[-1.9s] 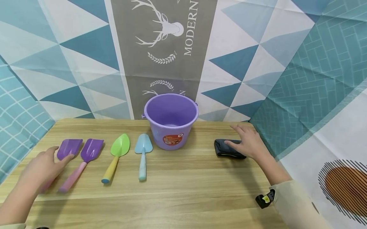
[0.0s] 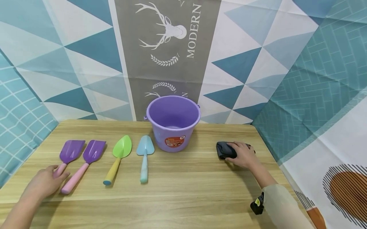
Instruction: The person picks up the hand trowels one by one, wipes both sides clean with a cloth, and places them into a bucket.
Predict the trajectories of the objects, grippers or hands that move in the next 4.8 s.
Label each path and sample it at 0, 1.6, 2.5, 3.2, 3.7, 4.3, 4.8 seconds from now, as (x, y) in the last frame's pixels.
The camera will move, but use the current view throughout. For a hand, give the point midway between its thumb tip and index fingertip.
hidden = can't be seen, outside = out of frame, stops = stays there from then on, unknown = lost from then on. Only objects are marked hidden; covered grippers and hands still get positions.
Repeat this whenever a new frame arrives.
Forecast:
purple trowel with pink handle: (67, 161) (67, 161) (67, 160) (65, 160) (66, 158) (77, 157) (92, 158)
left hand: (54, 170) (53, 172) (53, 171) (51, 171) (49, 168) (60, 167) (77, 168)

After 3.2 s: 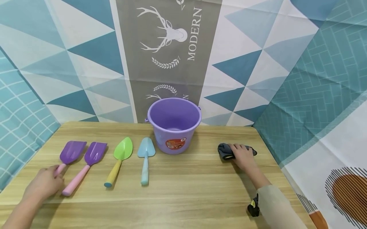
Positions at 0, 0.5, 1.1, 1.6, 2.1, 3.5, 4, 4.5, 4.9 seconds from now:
purple trowel with pink handle: (67, 162) (67, 159) (79, 158) (94, 160) (104, 160) (125, 167) (133, 167) (143, 170) (146, 169)
dark gray folded cloth: (234, 151) (235, 150) (232, 148) (230, 148) (228, 149) (219, 153) (213, 153) (209, 152) (206, 154)
left hand: (52, 173) (50, 169) (62, 168) (78, 170) (86, 173) (107, 177) (115, 176) (125, 178) (129, 177)
right hand: (228, 152) (228, 150) (227, 149) (224, 148) (222, 150) (214, 152) (209, 153) (204, 153) (201, 155)

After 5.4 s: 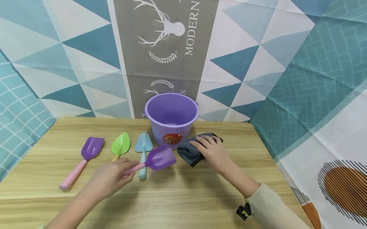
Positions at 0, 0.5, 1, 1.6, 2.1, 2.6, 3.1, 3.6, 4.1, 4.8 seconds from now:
purple trowel with pink handle: (149, 163) (154, 163) (161, 163) (165, 164) (167, 162) (167, 161) (167, 162) (168, 158) (171, 159) (167, 158)
dark gray folded cloth: (197, 149) (190, 150) (186, 152) (189, 154) (190, 153) (190, 154) (195, 155) (199, 155) (195, 157) (196, 157)
left hand: (132, 171) (139, 170) (145, 169) (149, 170) (150, 169) (151, 168) (150, 168) (152, 166) (157, 165) (151, 166)
right hand: (191, 149) (183, 151) (177, 156) (179, 157) (176, 153) (174, 157) (179, 156) (183, 155) (177, 157) (178, 155)

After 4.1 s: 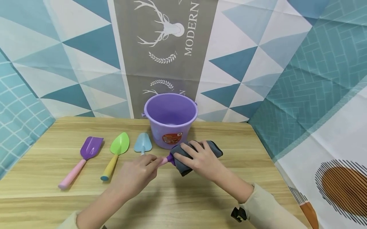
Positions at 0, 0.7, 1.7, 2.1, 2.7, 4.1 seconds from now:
left hand: (156, 164) (150, 165) (152, 165) (153, 163) (150, 160) (154, 163)

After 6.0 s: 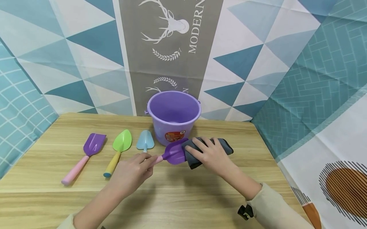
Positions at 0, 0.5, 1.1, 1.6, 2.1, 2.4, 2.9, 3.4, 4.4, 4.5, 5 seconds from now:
purple trowel with pink handle: (166, 156) (171, 159) (168, 158) (164, 154) (168, 148) (172, 147) (171, 146) (175, 149) (174, 151) (176, 153) (179, 158)
dark gray folded cloth: (205, 151) (196, 156) (205, 149) (205, 145) (204, 146) (200, 146) (190, 151) (197, 141) (195, 151) (201, 144) (201, 144)
left hand: (149, 164) (157, 166) (153, 165) (148, 163) (153, 158) (157, 159) (159, 158) (162, 162) (161, 166) (163, 167) (167, 170)
right hand: (188, 150) (179, 155) (189, 151) (199, 142) (196, 138) (193, 140) (187, 148) (195, 136) (191, 146) (197, 140) (198, 139)

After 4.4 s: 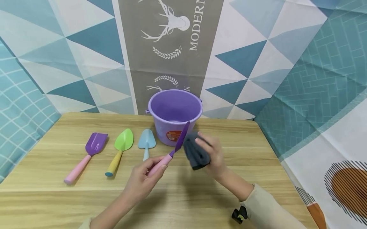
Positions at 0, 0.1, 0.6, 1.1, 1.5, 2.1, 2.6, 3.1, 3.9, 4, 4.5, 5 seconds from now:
purple trowel with pink handle: (175, 151) (177, 153) (180, 158) (180, 158) (174, 154) (178, 156) (170, 150) (175, 157) (173, 154) (172, 154) (164, 149) (167, 150)
dark gray folded cloth: (196, 151) (202, 144) (202, 144) (200, 149) (188, 160) (202, 143) (184, 164) (201, 143) (189, 153) (188, 155) (192, 147) (189, 149)
left hand: (162, 166) (163, 167) (167, 171) (167, 171) (162, 168) (165, 169) (159, 164) (163, 169) (161, 168) (159, 167) (153, 164) (156, 163)
right hand: (192, 147) (198, 140) (199, 139) (195, 145) (185, 155) (198, 138) (179, 159) (199, 135) (186, 142) (183, 145) (187, 139) (182, 142)

